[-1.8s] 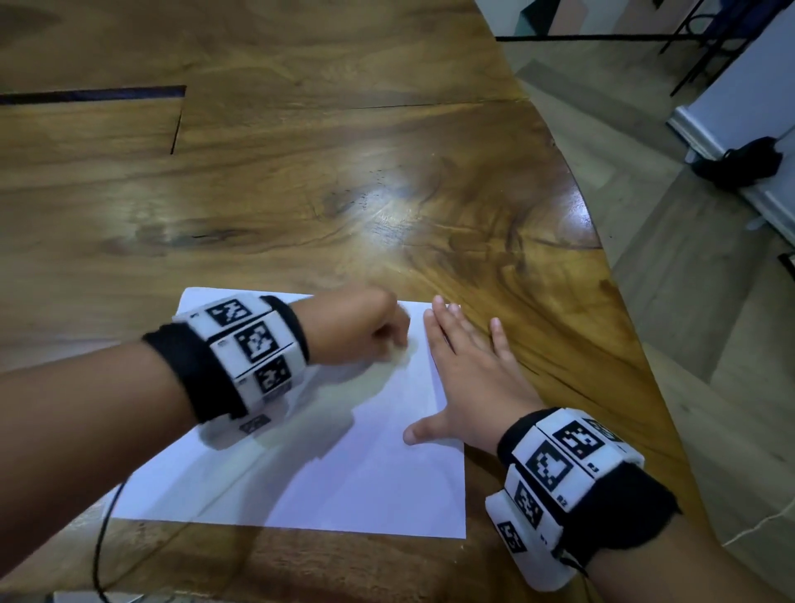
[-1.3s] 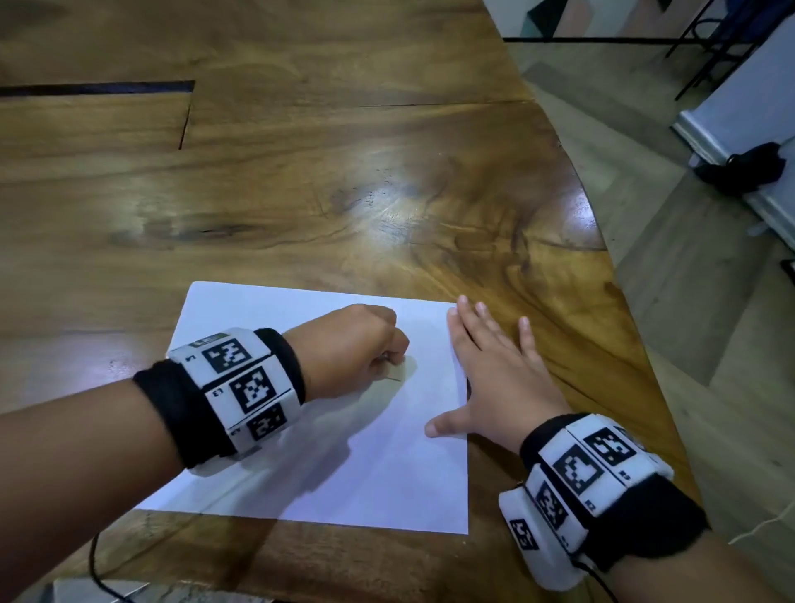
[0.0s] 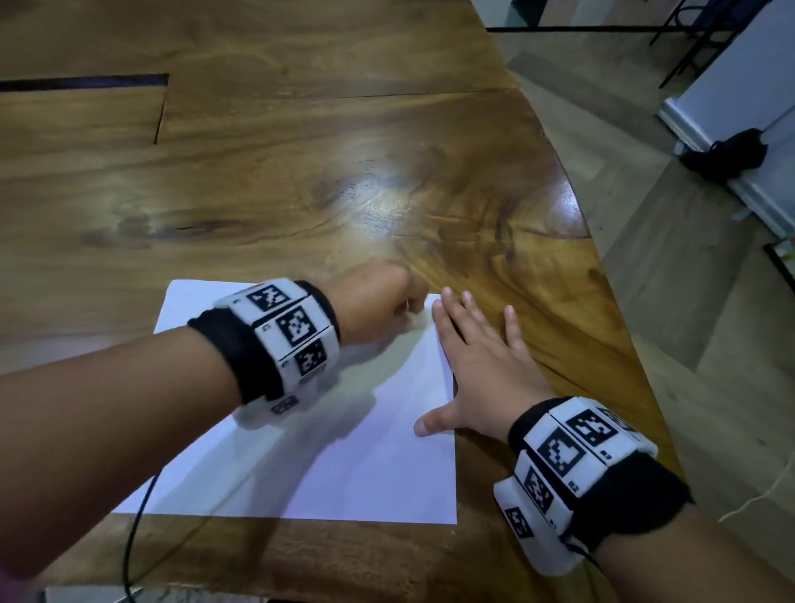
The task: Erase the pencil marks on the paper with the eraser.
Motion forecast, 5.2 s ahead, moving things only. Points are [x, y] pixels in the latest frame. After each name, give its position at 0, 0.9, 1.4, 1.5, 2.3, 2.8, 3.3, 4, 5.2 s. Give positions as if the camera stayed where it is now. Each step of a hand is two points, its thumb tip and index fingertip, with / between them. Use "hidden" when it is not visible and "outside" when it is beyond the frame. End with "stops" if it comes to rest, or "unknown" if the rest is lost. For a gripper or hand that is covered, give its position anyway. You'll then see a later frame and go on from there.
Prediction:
small white eraser: [415, 320] [406, 334] [411, 374] [399, 405] [407, 342] [388, 391] [424, 311] [405, 386] [375, 384]
left hand: [407, 314]/[412, 309] [396, 331]/[400, 326] [405, 366]/[412, 365] [393, 394]/[399, 396] [401, 336]/[407, 333] [387, 383]/[396, 379] [421, 310]/[427, 302] [401, 377]/[409, 371] [370, 384]/[376, 380]
right hand: [405, 428]/[435, 291] [405, 427]/[436, 293] [406, 429]/[436, 294] [407, 430]/[437, 294] [405, 430]/[436, 295] [423, 422]/[439, 290] [418, 423]/[434, 291] stops

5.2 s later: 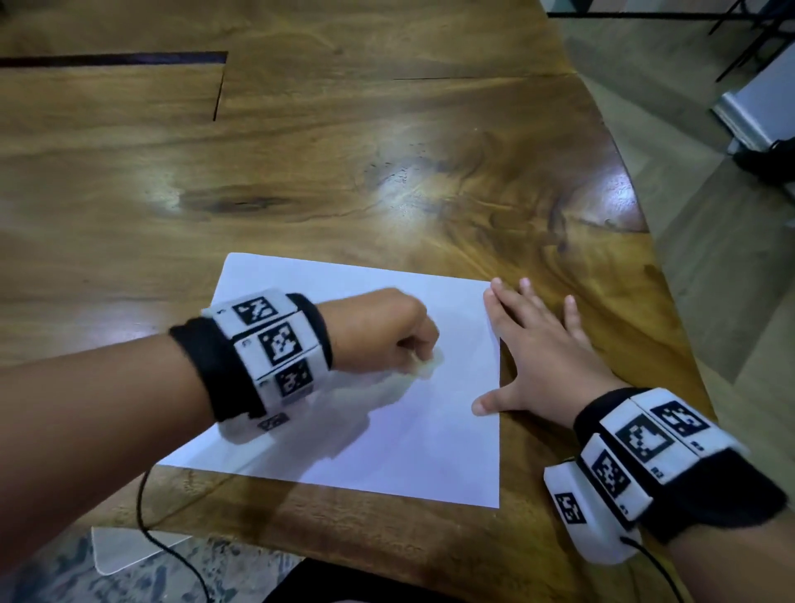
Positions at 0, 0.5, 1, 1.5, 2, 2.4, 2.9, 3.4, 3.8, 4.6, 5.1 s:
small white eraser: [422, 366] [410, 328] [426, 311] [433, 322] [447, 327] [452, 333] [461, 335] [473, 342] [462, 353] [466, 342] [417, 319]
left hand: [418, 364]/[422, 361] [417, 327]/[412, 318] [424, 310]/[430, 294] [431, 323]/[436, 311] [443, 323]/[451, 313] [448, 333]/[454, 324] [458, 328]/[459, 326] [468, 342]/[472, 336] [458, 347]/[460, 344] [463, 339]/[467, 332] [412, 325]/[425, 307]
right hand: [461, 408]/[485, 281] [460, 406]/[484, 280] [448, 431]/[471, 294] [447, 432]/[468, 297] [448, 435]/[469, 296] [440, 436]/[469, 297] [443, 440]/[477, 292] [446, 454]/[479, 295] [446, 454]/[481, 295] [447, 452]/[480, 294] [443, 443]/[468, 309]

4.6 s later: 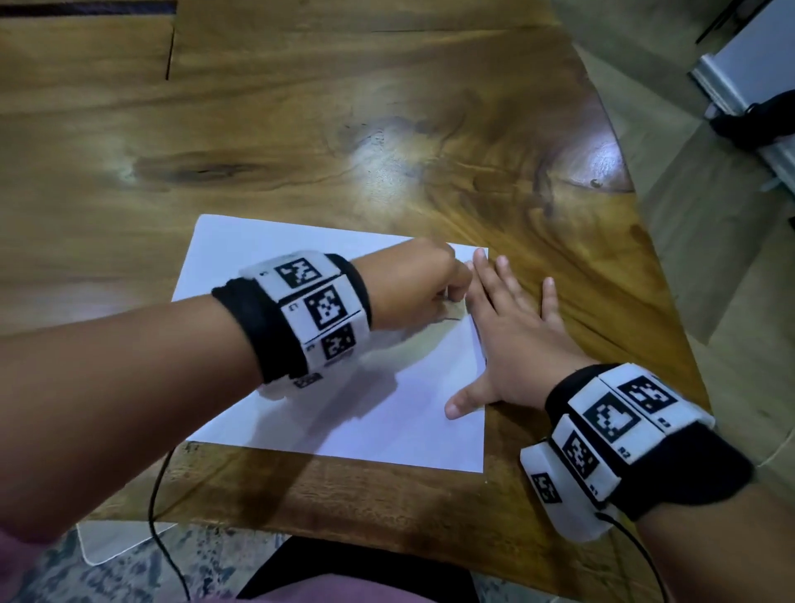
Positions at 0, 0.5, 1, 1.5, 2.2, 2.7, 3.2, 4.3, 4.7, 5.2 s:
small white eraser: [452, 310] [400, 288] [438, 373] [407, 409] [433, 371] [429, 340] [414, 363] [383, 421] [373, 413] [392, 324]
left hand: [448, 307]/[452, 300] [395, 294]/[408, 275] [435, 365]/[428, 370] [399, 394]/[410, 406] [431, 359]/[437, 359] [428, 340]/[427, 336] [408, 354]/[412, 357] [380, 403]/[385, 407] [369, 401]/[376, 404] [402, 326]/[407, 309]
right hand: [436, 423]/[465, 260] [431, 413]/[453, 276] [431, 435]/[459, 275] [433, 439]/[460, 277] [431, 439]/[458, 277] [417, 427]/[460, 277] [416, 430]/[460, 278] [411, 437]/[461, 279] [410, 434]/[460, 278] [399, 439]/[434, 283]

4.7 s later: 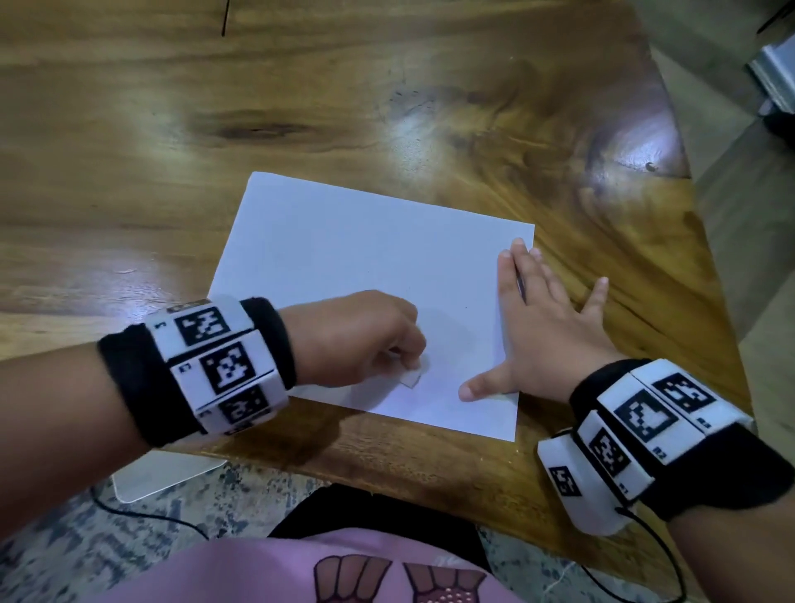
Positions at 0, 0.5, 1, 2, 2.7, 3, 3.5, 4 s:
small white eraser: [411, 375] [435, 292] [413, 343] [411, 342] [430, 379] [457, 337] [427, 333] [407, 339]
left hand: [408, 364]/[415, 368] [447, 293]/[451, 278] [411, 338]/[427, 330] [414, 337]/[419, 334] [421, 363]/[420, 372] [455, 337]/[461, 333] [429, 331]/[435, 326] [408, 336]/[415, 330]
right hand: [446, 398]/[505, 253] [435, 403]/[478, 256] [435, 403]/[478, 256] [435, 405]/[479, 257] [451, 416]/[477, 254] [451, 416]/[472, 264] [448, 415]/[477, 254] [449, 416]/[477, 255]

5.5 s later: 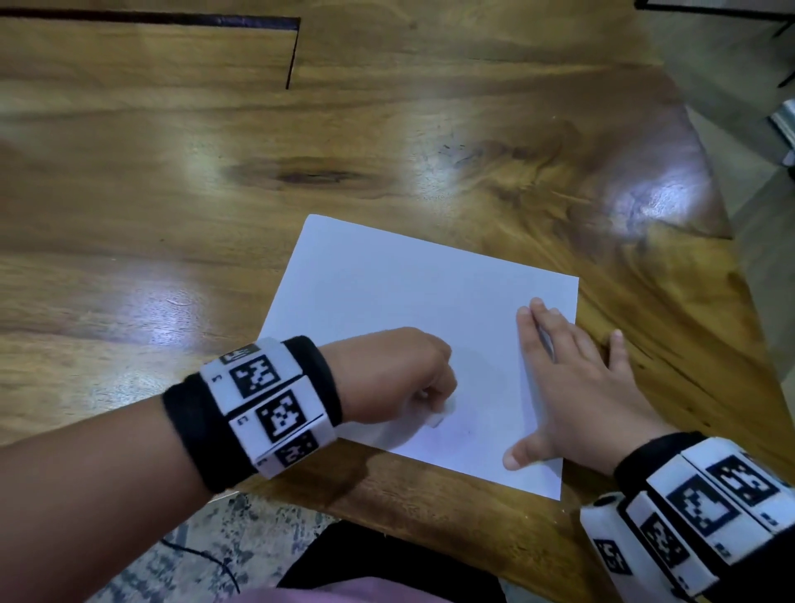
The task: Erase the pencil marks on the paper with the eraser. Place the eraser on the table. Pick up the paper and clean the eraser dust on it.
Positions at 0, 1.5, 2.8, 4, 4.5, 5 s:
small white eraser: [436, 414] [416, 191] [416, 191] [416, 191] hidden hidden
white sheet of paper: [425, 351] [425, 351] [415, 376] [105, 558] outside outside
left hand: [423, 397]/[435, 411] [371, 228]/[380, 195] [318, 379]/[273, 283] outside unknown
right hand: [494, 466]/[527, 306] [520, 315]/[553, 272] [526, 299]/[523, 297] [285, 416]/[216, 386] [53, 534]/outside [93, 533]/[56, 546]

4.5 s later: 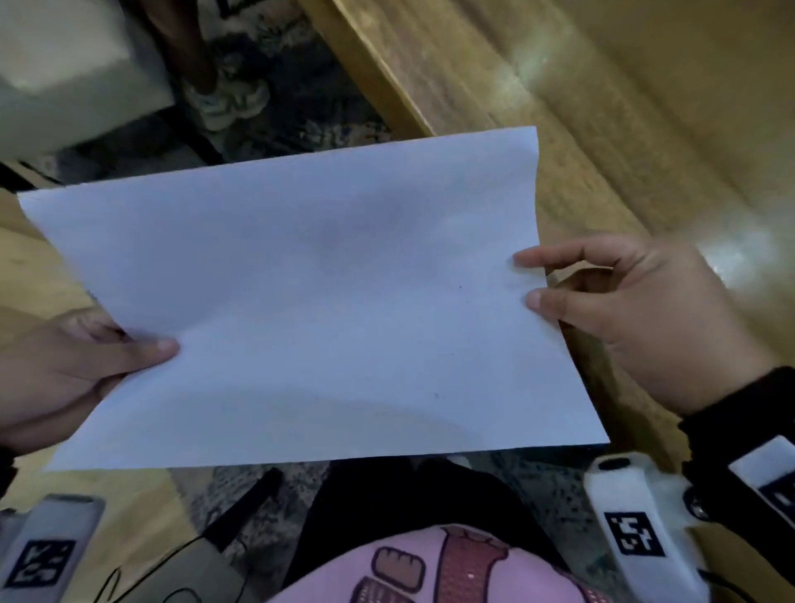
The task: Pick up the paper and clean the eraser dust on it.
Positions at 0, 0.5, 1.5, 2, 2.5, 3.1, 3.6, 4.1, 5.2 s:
white sheet of paper: [329, 305] [259, 313] [318, 330] [324, 323] [337, 306] [322, 318] [334, 311] [325, 321] [321, 323]
right hand: [518, 294]/[511, 266] [403, 289]/[375, 269] [389, 306]/[376, 288] [396, 302]/[396, 285] [317, 323]/[314, 305] [368, 318]/[376, 302] [312, 322]/[311, 299] [317, 327]/[316, 303] [324, 298]/[329, 270]

